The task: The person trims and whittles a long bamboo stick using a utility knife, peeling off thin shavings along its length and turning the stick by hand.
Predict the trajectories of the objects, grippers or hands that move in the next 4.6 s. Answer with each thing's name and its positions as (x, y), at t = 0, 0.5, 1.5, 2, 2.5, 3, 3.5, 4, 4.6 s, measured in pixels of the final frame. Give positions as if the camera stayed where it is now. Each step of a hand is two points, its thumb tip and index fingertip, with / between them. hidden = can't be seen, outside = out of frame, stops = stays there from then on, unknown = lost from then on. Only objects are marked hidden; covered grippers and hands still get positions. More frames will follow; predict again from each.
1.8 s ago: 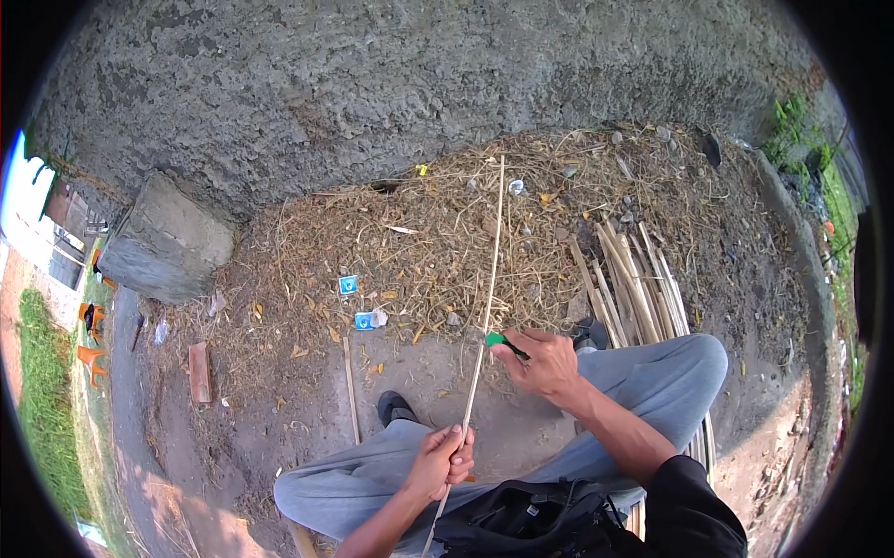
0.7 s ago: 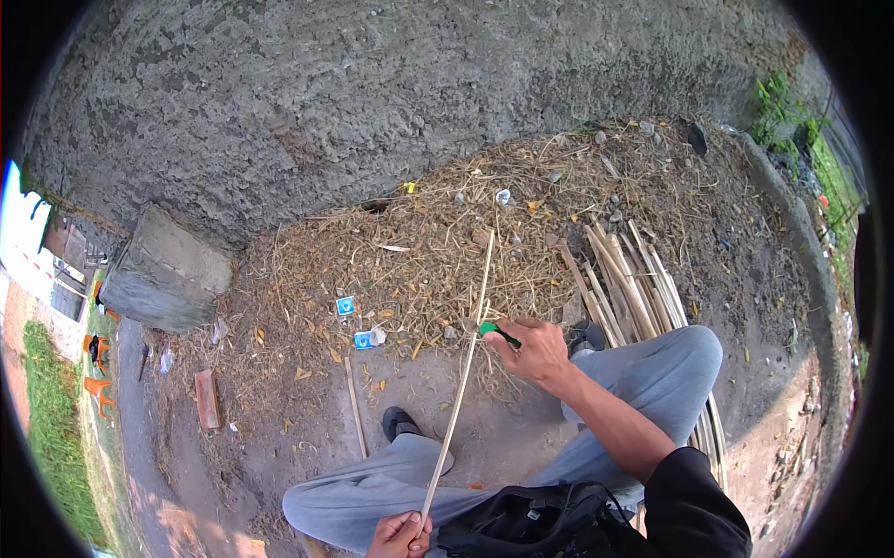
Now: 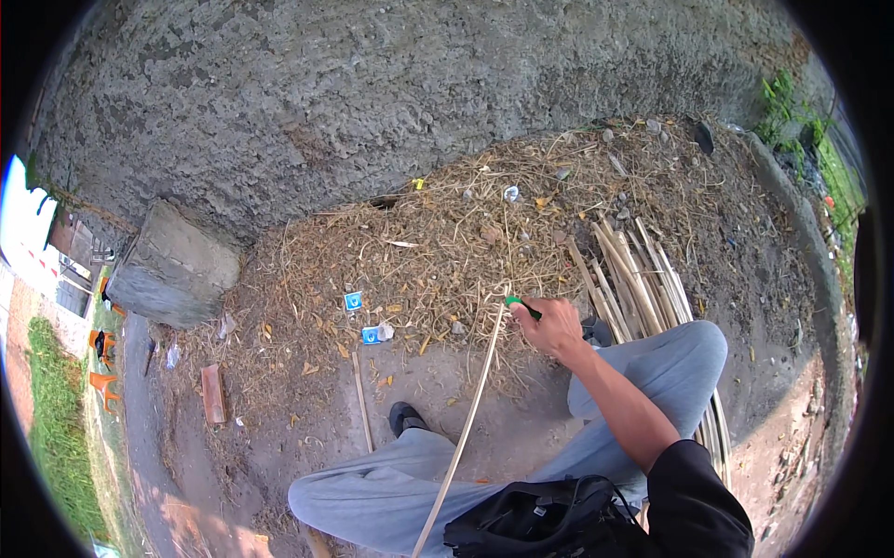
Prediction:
long thin bamboo strip: (460, 446) (426, 448) (472, 446) (468, 451) (434, 352) (482, 346) (489, 353) (472, 321) (482, 310)
green utility knife: (521, 304) (536, 306) (534, 298) (563, 276) (518, 319) (513, 357) (515, 350) (600, 277) (614, 279)
left hand: outside outside outside outside (394, 493)/(406, 495) (456, 456)/(443, 442) (438, 447)/(424, 431) (405, 413)/(389, 395) (364, 349)/(369, 335)
right hand: (514, 309)/(521, 306) (523, 302)/(536, 317) (526, 306)/(533, 308) (553, 283)/(559, 291) (499, 335)/(502, 330) (481, 373)/(480, 370) (484, 366)/(488, 369) (574, 273)/(578, 285) (597, 268)/(598, 274)

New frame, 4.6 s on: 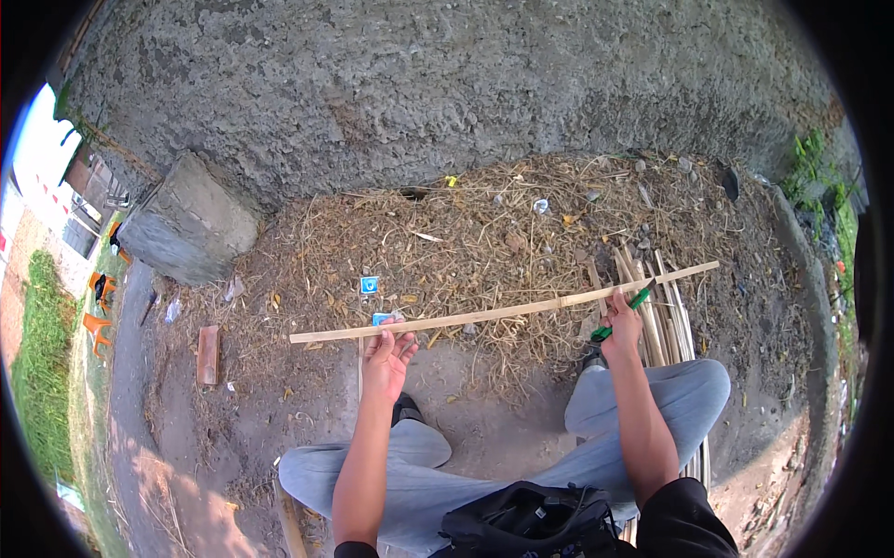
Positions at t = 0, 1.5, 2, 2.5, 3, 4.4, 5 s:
long thin bamboo strip: (506, 311) (519, 322) (518, 333) (515, 319) (508, 315) (500, 314) (509, 333)
green utility knife: (633, 303) (622, 305) (619, 306) (621, 304) (612, 305) (605, 307) (597, 308)
left hand: (383, 331)/(389, 319) (356, 345)/(374, 345) (352, 353)/(369, 352) (349, 345)/(368, 342) (343, 341)/(356, 339) (360, 340)/(360, 340) (448, 369)/(439, 355)
right hand: (619, 289)/(618, 295) (622, 290)/(607, 301) (615, 293)/(602, 305) (618, 289)/(604, 301) (600, 293)/(591, 298) (591, 295)/(588, 301) (585, 294)/(579, 296)

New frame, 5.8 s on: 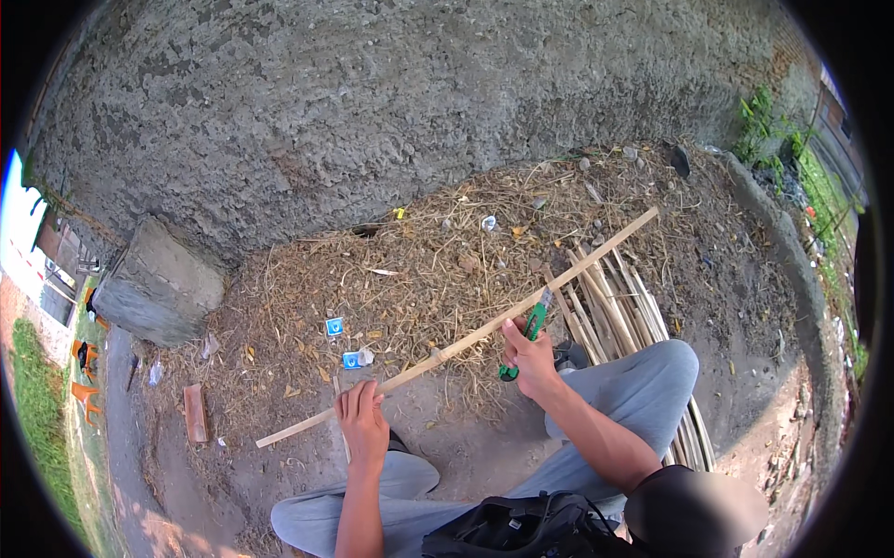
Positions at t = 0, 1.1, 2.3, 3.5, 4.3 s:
long thin bamboo strip: (461, 345) (423, 354) (443, 369) (449, 368) (449, 441)
green utility knife: (532, 325) (497, 363) (457, 393) (457, 401) (500, 335)
left hand: (379, 399)/(374, 382) (395, 421)/(410, 420) (429, 423)/(444, 435) (430, 438)/(442, 450) (402, 534)/(411, 548)
right hand: (507, 323)/(506, 328) (488, 376)/(493, 354) (459, 400)/(458, 386) (461, 410)/(463, 395) (498, 338)/(502, 332)

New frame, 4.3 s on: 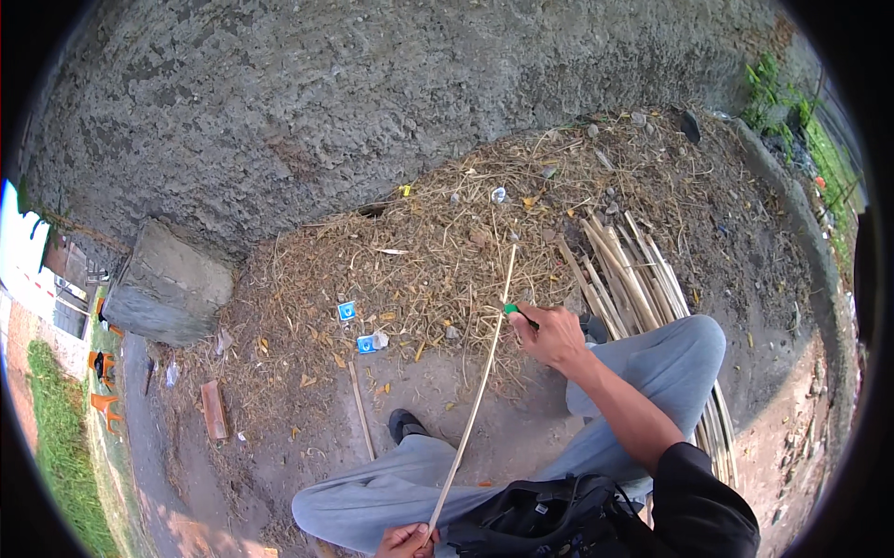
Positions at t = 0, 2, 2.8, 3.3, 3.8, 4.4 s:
long thin bamboo strip: (468, 425) (446, 370) (474, 402) (457, 433) (468, 437) (439, 446)
green utility knife: (517, 312) (464, 403) (512, 311) (514, 304) (534, 287) (525, 301)
left hand: (423, 524)/(432, 538) (440, 457)/(455, 470) (434, 500)/(444, 515) (406, 548)/outside outside outside
right hand: (515, 316)/(519, 309) (470, 413)/(471, 395) (506, 321)/(511, 310) (511, 310)/(513, 303) (531, 293)/(535, 293) (497, 321)/(506, 302)

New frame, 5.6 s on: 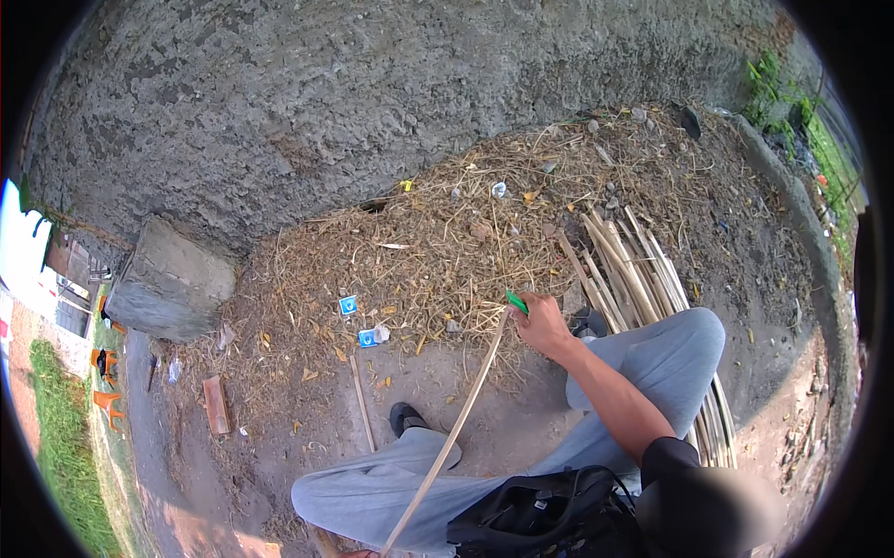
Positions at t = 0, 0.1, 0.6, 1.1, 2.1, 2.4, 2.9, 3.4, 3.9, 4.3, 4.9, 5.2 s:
long thin bamboo strip: (454, 437) (457, 440) (426, 432) (451, 435) (303, 383) (241, 211) (512, 185) (533, 232) (533, 226) (494, 241) (442, 302) (437, 295)
green utility knife: (517, 303) (530, 288) (534, 290) (516, 316) (485, 359) (482, 357) (520, 323) (539, 302) (536, 307) (506, 328) (481, 369) (473, 375)
left hand: (373, 557)/outside outside (362, 556)/outside (374, 536)/(382, 551) (280, 394)/(287, 383) (344, 313)/(326, 273) (489, 386)/(484, 379) (457, 383)/(481, 383) (476, 393)/(483, 395) (460, 400)/(474, 407) (450, 413)/(464, 417) (447, 408)/(462, 412)
right hand: (512, 307)/(516, 303) (528, 292)/(531, 288) (524, 310)/(535, 304) (490, 318)/(484, 327) (492, 360)/(478, 333) (484, 363)/(478, 352) (499, 317)/(501, 323) (514, 299)/(514, 308) (511, 303)/(511, 314) (503, 334)/(502, 319) (483, 380)/(479, 357) (482, 386)/(477, 368)

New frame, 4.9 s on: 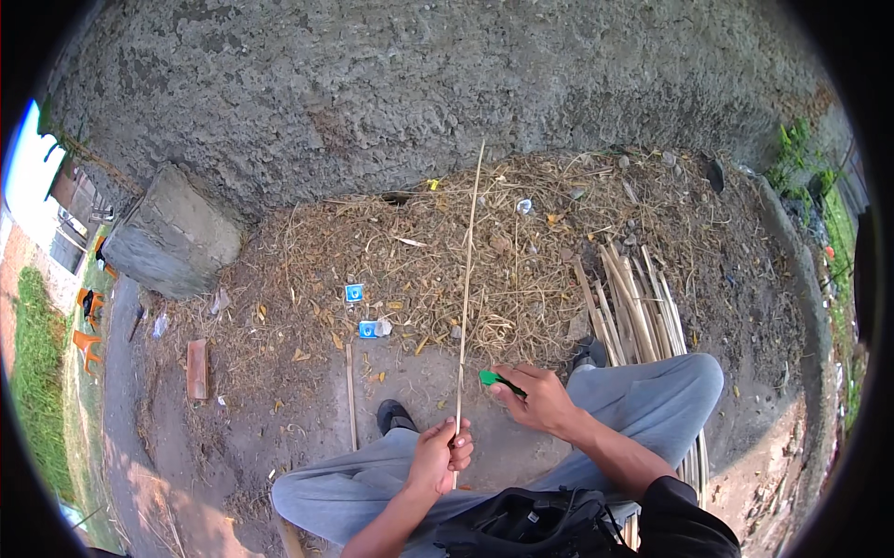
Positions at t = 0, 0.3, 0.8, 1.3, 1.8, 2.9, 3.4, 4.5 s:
long thin bamboo strip: (465, 307) (461, 299) (466, 276) (475, 259) (474, 261) (501, 334) (503, 353) (518, 328)
green utility knife: (496, 379) (486, 384) (480, 404) (482, 405) (481, 399) (527, 318) (567, 283) (536, 343)
left hand: (453, 419)/(467, 425) (452, 413)/(466, 419) (453, 419)/(466, 430) (456, 423)/(469, 434) (457, 420)/(469, 433) (413, 509)/(419, 526) (393, 545)/outside (420, 482)/(400, 453)
right hand: (496, 390)/(495, 367) (493, 396)/(490, 378) (486, 414)/(484, 396) (489, 415)/(486, 398) (484, 409)/(490, 392) (528, 324)/(535, 316) (570, 287)/(574, 291) (503, 341)/(501, 347)

